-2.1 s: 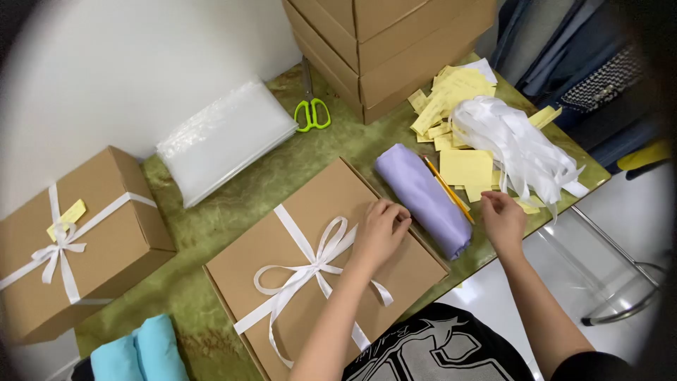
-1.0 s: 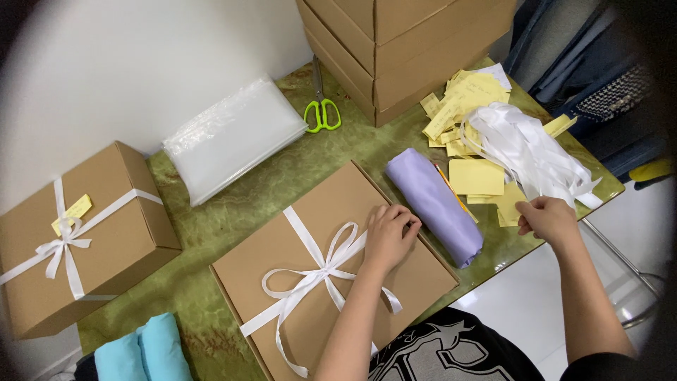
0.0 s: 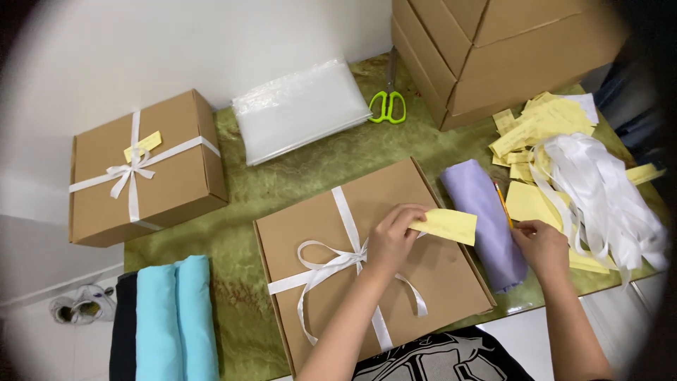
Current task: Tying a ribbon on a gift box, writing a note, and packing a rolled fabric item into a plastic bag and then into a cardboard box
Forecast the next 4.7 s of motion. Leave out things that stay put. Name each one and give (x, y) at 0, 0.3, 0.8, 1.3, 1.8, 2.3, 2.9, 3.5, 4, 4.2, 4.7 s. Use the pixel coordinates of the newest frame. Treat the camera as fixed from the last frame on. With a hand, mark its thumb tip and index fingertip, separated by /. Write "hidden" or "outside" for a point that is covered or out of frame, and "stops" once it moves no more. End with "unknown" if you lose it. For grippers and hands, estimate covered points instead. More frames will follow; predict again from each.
yellow paper note: (444, 224) (423, 209) (372, 201) (377, 191) (378, 202) (375, 204) (384, 196) stops
yellow pencil: (505, 208) (509, 222) (508, 202) (463, 176) (390, 182) (383, 180) (376, 198) (371, 201) (373, 203) (373, 204) (378, 201)
left hand: (411, 226)/(421, 220) (393, 218)/(400, 211) (352, 205)/(350, 203) (358, 205)/(356, 206) (356, 208)/(353, 204) (363, 214)/(336, 185) (366, 217)/(339, 185) stops
right hand: (513, 231)/(517, 229) (516, 235)/(517, 230) (521, 218)/(520, 210) (479, 181)/(489, 178) (390, 185)/(390, 178) (386, 184)/(382, 181) (365, 209)/(363, 204) (365, 207)/(363, 202) (367, 206)/(365, 203) stops

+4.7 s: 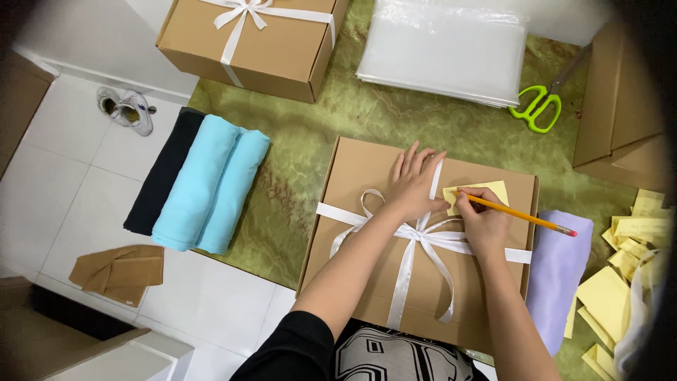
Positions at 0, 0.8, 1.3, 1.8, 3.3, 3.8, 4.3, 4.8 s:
yellow pencil: (515, 213) (522, 213) (519, 216) (522, 217) stops
right hand: (459, 196)/(459, 191) (469, 195)/(468, 191) (463, 195)/(465, 189) (468, 196)/(468, 190) (475, 195)/(475, 190) stops

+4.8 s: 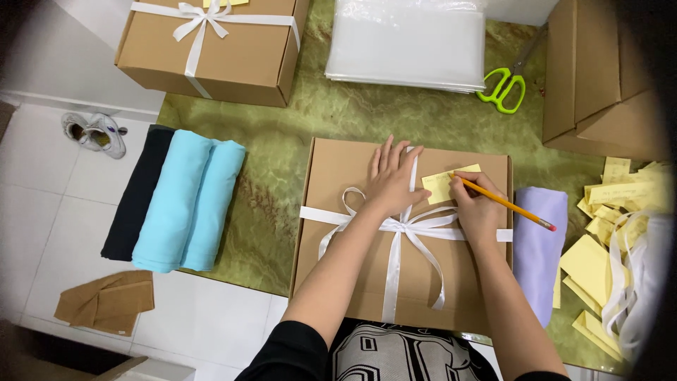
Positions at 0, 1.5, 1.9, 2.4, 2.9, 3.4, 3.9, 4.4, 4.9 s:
yellow pencil: (501, 201) (516, 195) (521, 193) (529, 195) (527, 196) (527, 195) (527, 197) (501, 202) (490, 202)
right hand: (455, 180)/(455, 174) (468, 177)/(468, 172) (470, 179)/(469, 173) (475, 177)/(476, 171) (474, 176)/(475, 171) (477, 173)/(477, 169) (478, 175)/(478, 171) (443, 184)/(445, 180) (434, 189)/(434, 185)

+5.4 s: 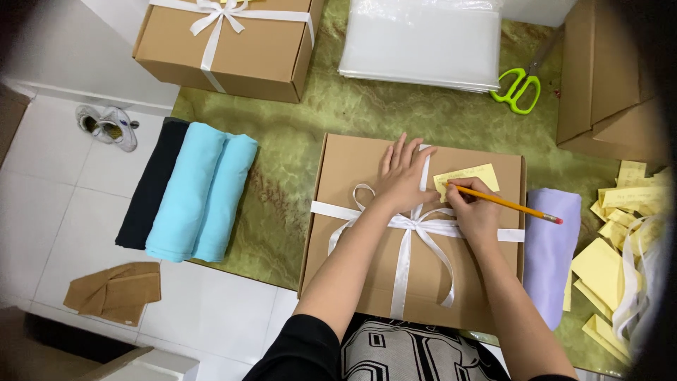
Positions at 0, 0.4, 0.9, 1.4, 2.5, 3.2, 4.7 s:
yellow pencil: (502, 202) (515, 195) (589, 208) (508, 202) (515, 201) (516, 200) (521, 203)
left hand: (438, 198)/(433, 149) (439, 199)/(433, 148) (438, 194)/(434, 152) (443, 194)/(435, 151) (440, 196)/(435, 156) (439, 196)/(435, 156) (440, 195)/(444, 169)
right hand: (447, 187)/(448, 183) (457, 187)/(457, 182) (536, 172)/(538, 170) (449, 187)/(451, 179) (458, 187)/(457, 182) (461, 191)/(460, 186) (468, 186)/(467, 182)

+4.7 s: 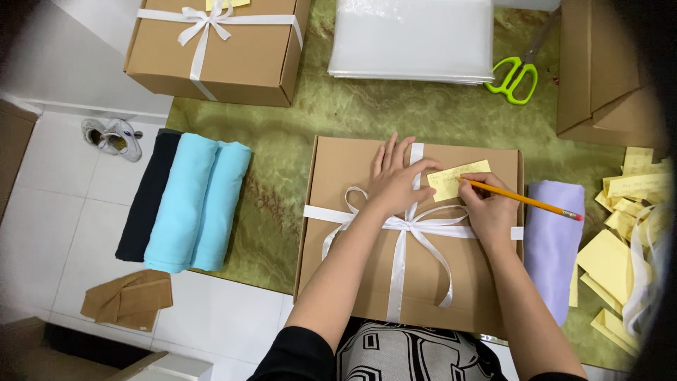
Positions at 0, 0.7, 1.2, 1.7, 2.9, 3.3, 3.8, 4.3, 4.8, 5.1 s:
yellow pencil: (520, 198) (525, 197) (532, 195) (531, 191) (535, 195) stops
right hand: (465, 182)/(463, 178) (468, 183)/(466, 178) (472, 179)/(471, 172) (469, 180)/(470, 174) (476, 180)/(476, 173) (478, 180)/(478, 173) (479, 179)/(478, 174) (477, 180)/(477, 174) (479, 178)/(478, 173) (483, 179)/(482, 174)

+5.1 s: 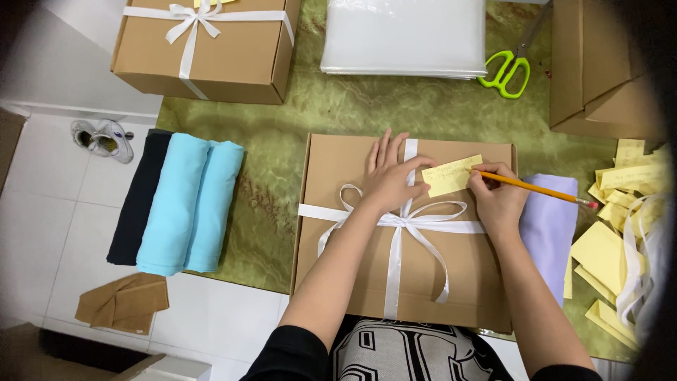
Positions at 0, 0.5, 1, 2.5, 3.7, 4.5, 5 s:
yellow paper note: (454, 176) (454, 176) (454, 176) (454, 176) (450, 181) (457, 172) (478, 166)
yellow pencil: (532, 187) (540, 186) (536, 188) (661, 189) (587, 216) stops
left hand: (430, 189)/(433, 164) (431, 188)/(433, 164) (431, 188)/(432, 164) (428, 187)/(435, 168) (400, 155)/(401, 144) (405, 171)/(400, 158) (408, 169)/(401, 160)
right hand: (476, 174)/(475, 169) (481, 172)/(481, 167) (480, 174)/(479, 168) (601, 200)/(611, 235) (474, 169)/(477, 159) (481, 160)/(483, 158) (511, 156)/(511, 157)

